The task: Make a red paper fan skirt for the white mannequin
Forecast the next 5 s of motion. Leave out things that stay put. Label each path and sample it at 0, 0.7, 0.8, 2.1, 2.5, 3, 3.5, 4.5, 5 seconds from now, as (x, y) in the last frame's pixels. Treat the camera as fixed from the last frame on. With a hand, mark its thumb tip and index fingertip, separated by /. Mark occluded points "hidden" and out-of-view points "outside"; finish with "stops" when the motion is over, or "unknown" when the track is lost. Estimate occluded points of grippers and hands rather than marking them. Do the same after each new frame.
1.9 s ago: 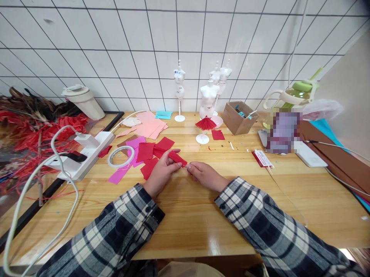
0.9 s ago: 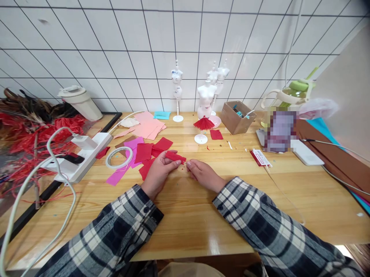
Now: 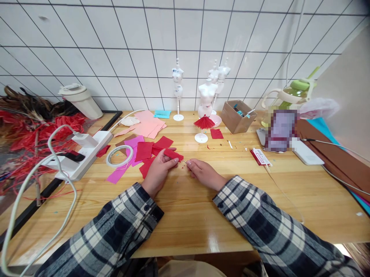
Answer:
left hand: (180, 159)/(176, 149) (182, 163)/(179, 150) (182, 163)/(179, 150) (181, 159)/(173, 151) (183, 160)/(177, 156) (184, 160)/(177, 156) (180, 160)/(176, 153) (183, 163)/(181, 155) (182, 162)/(178, 155)

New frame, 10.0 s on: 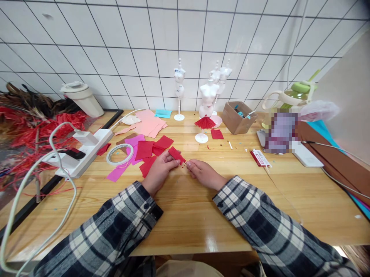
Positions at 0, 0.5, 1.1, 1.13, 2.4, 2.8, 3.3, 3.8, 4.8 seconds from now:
small black thread snips: (188, 165) (188, 164) (189, 164) (189, 164) (197, 160) (196, 160) (198, 158) (199, 158) (189, 165)
right hand: (187, 162)/(191, 173) (187, 161)/(190, 170) (188, 160)/(190, 170) (188, 160)/(190, 170) (185, 164)/(187, 163) (187, 164)/(189, 165) (187, 163)/(188, 162) (192, 164)/(190, 160) (188, 160)/(187, 169)

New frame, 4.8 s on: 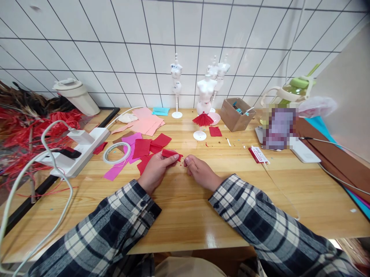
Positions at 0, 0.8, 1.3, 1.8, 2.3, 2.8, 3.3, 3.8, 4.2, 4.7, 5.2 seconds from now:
folded red paper piece: (172, 154) (172, 154) (172, 154) (171, 154) (172, 154) (164, 144) (156, 145) (134, 141) (150, 145) (153, 147) (158, 147)
small black thread snips: (187, 162) (186, 163) (186, 163) (186, 162) (185, 163) (203, 148) (201, 154) (194, 169) (201, 155) (209, 148) (190, 158)
left hand: (180, 157)/(179, 157) (180, 157)/(180, 158) (180, 157)/(179, 158) (180, 157)/(178, 158) (180, 157)/(179, 158) (171, 142)/(170, 143) (163, 145)/(162, 144) (144, 137)/(136, 131) (159, 143)/(153, 138) (164, 146)/(163, 145) (167, 149)/(165, 146)
right hand: (186, 158)/(185, 166) (185, 158)/(185, 167) (185, 159)/(184, 168) (185, 159)/(186, 168) (183, 160)/(187, 169) (206, 143)/(200, 151) (202, 144)/(197, 152) (190, 152)/(186, 166) (206, 141)/(198, 153) (215, 141)/(204, 148) (192, 152)/(188, 163)

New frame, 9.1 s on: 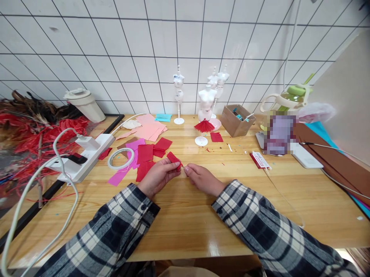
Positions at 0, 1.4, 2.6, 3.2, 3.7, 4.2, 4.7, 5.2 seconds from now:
folded red paper piece: (174, 158) (173, 160) (174, 161) (172, 159) (174, 157) (175, 158) (175, 158) (181, 162)
small black thread snips: (185, 168) (186, 167) (186, 167) (186, 166) (185, 168) (185, 169) (185, 168) (192, 165)

